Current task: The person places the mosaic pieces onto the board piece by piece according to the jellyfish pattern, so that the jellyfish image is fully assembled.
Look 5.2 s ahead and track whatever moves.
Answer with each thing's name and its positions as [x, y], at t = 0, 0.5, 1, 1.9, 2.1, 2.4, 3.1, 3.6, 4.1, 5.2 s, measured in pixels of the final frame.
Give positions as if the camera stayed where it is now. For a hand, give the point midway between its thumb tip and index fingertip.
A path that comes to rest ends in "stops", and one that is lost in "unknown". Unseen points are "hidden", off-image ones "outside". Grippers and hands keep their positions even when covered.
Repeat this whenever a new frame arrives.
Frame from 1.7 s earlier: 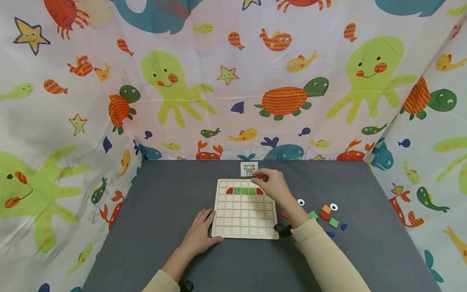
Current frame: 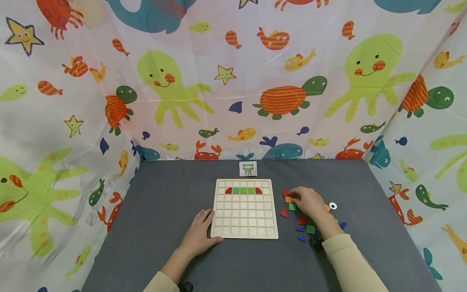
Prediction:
orange square tile: [289, 200] [288, 199] [282, 196] [262, 195] stops
right hand: [291, 196] [290, 199] [283, 196] [264, 194] [261, 195] [260, 197] [263, 194] [278, 200] [284, 213] [281, 215]

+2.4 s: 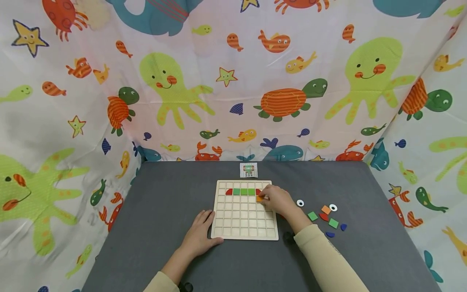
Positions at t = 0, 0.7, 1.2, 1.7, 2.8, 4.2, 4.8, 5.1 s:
red quarter-circle tile: [284, 215] [284, 215] [284, 215] [284, 215] [282, 217] [261, 206] stops
right hand: [261, 198] [264, 195] [278, 201] [285, 214] [282, 216] [261, 207] stops

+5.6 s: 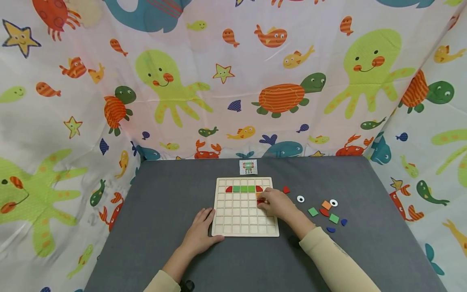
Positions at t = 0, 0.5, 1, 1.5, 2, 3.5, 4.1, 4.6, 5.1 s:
green square tile: [291, 208] [291, 208] [291, 208] [291, 208] [281, 199] [252, 203] stops
right hand: [259, 202] [273, 194] [293, 198] [291, 207] [281, 200] [252, 203] [262, 198] [291, 202] [313, 213]

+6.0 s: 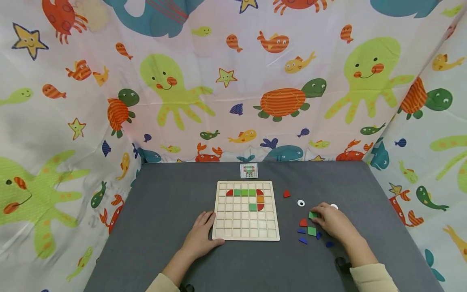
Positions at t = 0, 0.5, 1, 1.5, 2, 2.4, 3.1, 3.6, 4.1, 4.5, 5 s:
green square tile: [312, 215] [300, 205] [284, 200] [271, 200] [257, 201] [248, 204] [245, 206] stops
right hand: [311, 214] [300, 206] [282, 201] [270, 201] [257, 201] [248, 204] [244, 207] [247, 199] [259, 200] [274, 200] [294, 202]

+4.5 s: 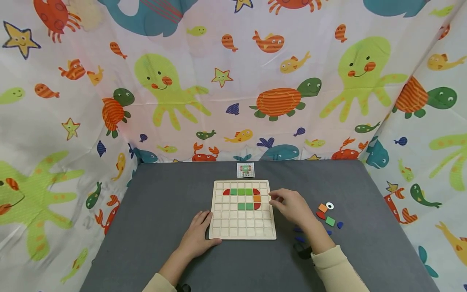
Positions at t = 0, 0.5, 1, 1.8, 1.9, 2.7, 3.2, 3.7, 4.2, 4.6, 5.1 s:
green square tile: [330, 221] hidden hidden [330, 221] [329, 221] [314, 210] [292, 205] [276, 203] [262, 201] [247, 202] [237, 205]
right hand: [270, 199] [290, 201] [314, 207] [329, 222] [329, 222] [314, 210] [292, 205] [276, 203] [263, 202] [248, 202] [237, 204]

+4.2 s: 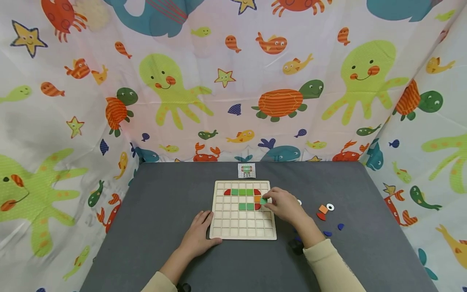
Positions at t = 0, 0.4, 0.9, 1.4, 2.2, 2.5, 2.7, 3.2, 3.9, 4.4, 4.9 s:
green square tile: [263, 201] [248, 202] [238, 205] [234, 207] stops
red quarter-circle tile: [283, 194] [283, 194] [283, 194] [283, 194] [283, 194] [284, 193] [284, 193] [284, 193] [274, 192] [260, 192] [246, 195]
right hand: [264, 202] [249, 202] [238, 204] [235, 207] [248, 196] [266, 191] [277, 190] [284, 193] [274, 192] [260, 193] [247, 195]

